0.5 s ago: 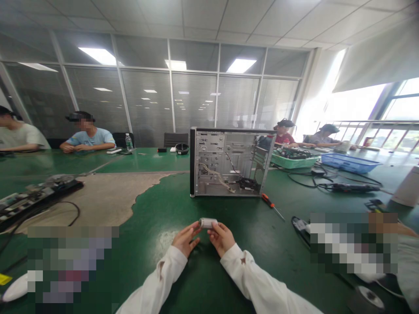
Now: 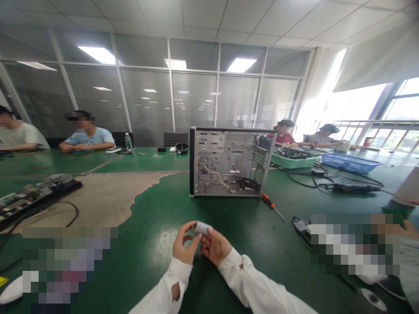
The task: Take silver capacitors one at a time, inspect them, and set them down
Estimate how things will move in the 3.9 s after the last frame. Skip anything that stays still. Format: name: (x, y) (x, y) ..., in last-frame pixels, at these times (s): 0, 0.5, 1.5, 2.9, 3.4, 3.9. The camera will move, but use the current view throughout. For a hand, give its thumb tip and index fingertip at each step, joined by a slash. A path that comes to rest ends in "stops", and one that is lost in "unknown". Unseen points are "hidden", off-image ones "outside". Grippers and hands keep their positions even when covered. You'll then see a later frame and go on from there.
silver cylindrical capacitor: (203, 229) (192, 233) (199, 242) stops
left hand: (200, 235)/(194, 224) (195, 239)/(189, 222) (191, 243)/(194, 233) stops
right hand: (208, 228)/(204, 229) (214, 225)/(215, 216) (209, 230)/(208, 228) (225, 234)/(223, 233) (234, 241)/(228, 232) (233, 241)/(228, 233)

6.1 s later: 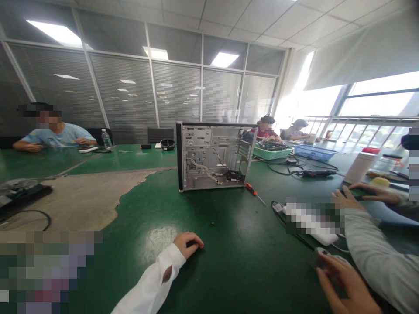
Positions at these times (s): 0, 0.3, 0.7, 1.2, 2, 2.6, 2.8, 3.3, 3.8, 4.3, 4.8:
silver cylindrical capacitor: hidden (320, 261) (320, 261) (320, 261) (320, 261) (322, 260) (318, 261) (257, 242) (193, 224) (194, 223) (196, 223)
small dark nut: (212, 223) (212, 223) (257, 235) (348, 258) (341, 260) hidden hidden hidden hidden hidden hidden
left hand: (197, 246)/(202, 247) (197, 246)/(202, 248) (196, 246)/(201, 248) (196, 245)/(201, 247) (196, 246)/(201, 247) (195, 247)/(201, 248) (195, 247)/(201, 248) (195, 246)/(201, 247) (180, 231)/(182, 222) (191, 232)/(190, 216) (190, 233)/(194, 215)

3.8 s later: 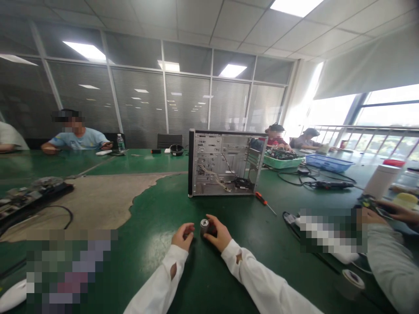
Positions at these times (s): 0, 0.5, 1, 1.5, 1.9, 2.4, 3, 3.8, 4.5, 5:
silver cylindrical capacitor: (205, 228) (206, 227) (208, 226) (206, 228) (205, 229) (204, 229) (206, 230) (205, 228) (213, 222) (211, 229)
left hand: (192, 234)/(193, 225) (203, 235)/(202, 219) (202, 236)/(206, 218) (205, 241)/(205, 220) (203, 240)/(201, 220) (202, 240)/(201, 219) (201, 231)/(200, 225) (200, 222)/(202, 230) (203, 232)/(201, 218) (211, 243)/(206, 218)
right hand: (207, 238)/(207, 217) (211, 239)/(208, 217) (207, 237)/(206, 219) (206, 239)/(206, 228) (206, 238)/(206, 226) (212, 242)/(204, 220) (210, 238)/(206, 224) (207, 238)/(205, 224) (212, 228)/(216, 221) (210, 234)/(211, 224)

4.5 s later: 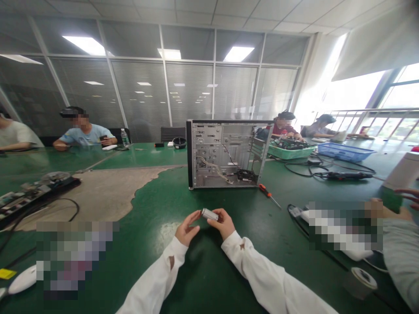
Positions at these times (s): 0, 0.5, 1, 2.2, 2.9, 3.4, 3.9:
silver cylindrical capacitor: (209, 215) (207, 223) (204, 228) (206, 227) (206, 225) stops
left hand: (199, 226)/(198, 211) (207, 237)/(202, 212) (209, 241)/(204, 215) (207, 237)/(203, 217) stops
right hand: (209, 221)/(213, 214) (206, 227)/(208, 218) (203, 233)/(202, 217) (210, 218)/(204, 216) (208, 229)/(205, 215) (208, 224)/(205, 216) (206, 232)/(206, 213)

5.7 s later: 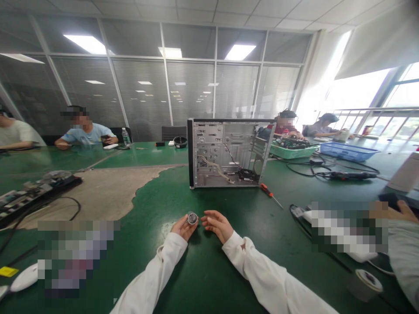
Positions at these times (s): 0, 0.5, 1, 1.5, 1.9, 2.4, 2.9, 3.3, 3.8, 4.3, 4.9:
silver cylindrical capacitor: (192, 219) (199, 221) (201, 224) stops
small dark nut: hidden hidden hidden hidden hidden (213, 215) (218, 223) (218, 226) stops
left hand: (189, 216)/(190, 215) (199, 229)/(199, 211) (202, 234)/(201, 219) (203, 233)/(202, 222) (203, 233)/(202, 222) (203, 233)/(201, 222) (201, 234)/(201, 219) (185, 219)/(182, 211) (186, 219)/(184, 212) stops
right hand: (209, 219)/(207, 214) (209, 219)/(209, 214) (208, 221)/(206, 215) (203, 221)/(200, 218) (202, 220)/(200, 219) (215, 218)/(213, 217) (221, 223)/(219, 219) (236, 205)/(235, 204) (234, 209)/(233, 206) (232, 210)/(231, 208) (222, 217)/(222, 219)

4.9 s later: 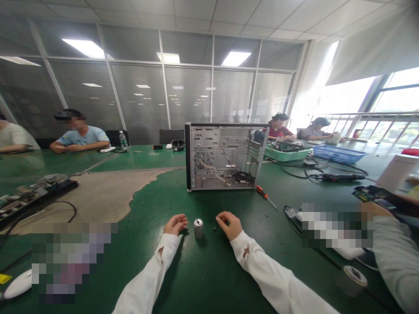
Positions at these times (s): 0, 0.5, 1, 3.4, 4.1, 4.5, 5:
silver cylindrical capacitor: (198, 229) (198, 229) (200, 228) (372, 306) (364, 302) stops
small dark nut: (215, 229) hidden hidden hidden hidden (340, 258) (376, 286)
left hand: (184, 223)/(184, 216) (184, 224)/(185, 217) (185, 223)/(185, 217) (168, 269)/(161, 266) (181, 220)/(182, 218) stops
right hand: (218, 219)/(219, 221) (209, 228)/(206, 216) (197, 235)/(198, 215) (331, 293)/(340, 269) (218, 235)/(210, 236) (322, 264)/(319, 250) (378, 294)/(377, 284)

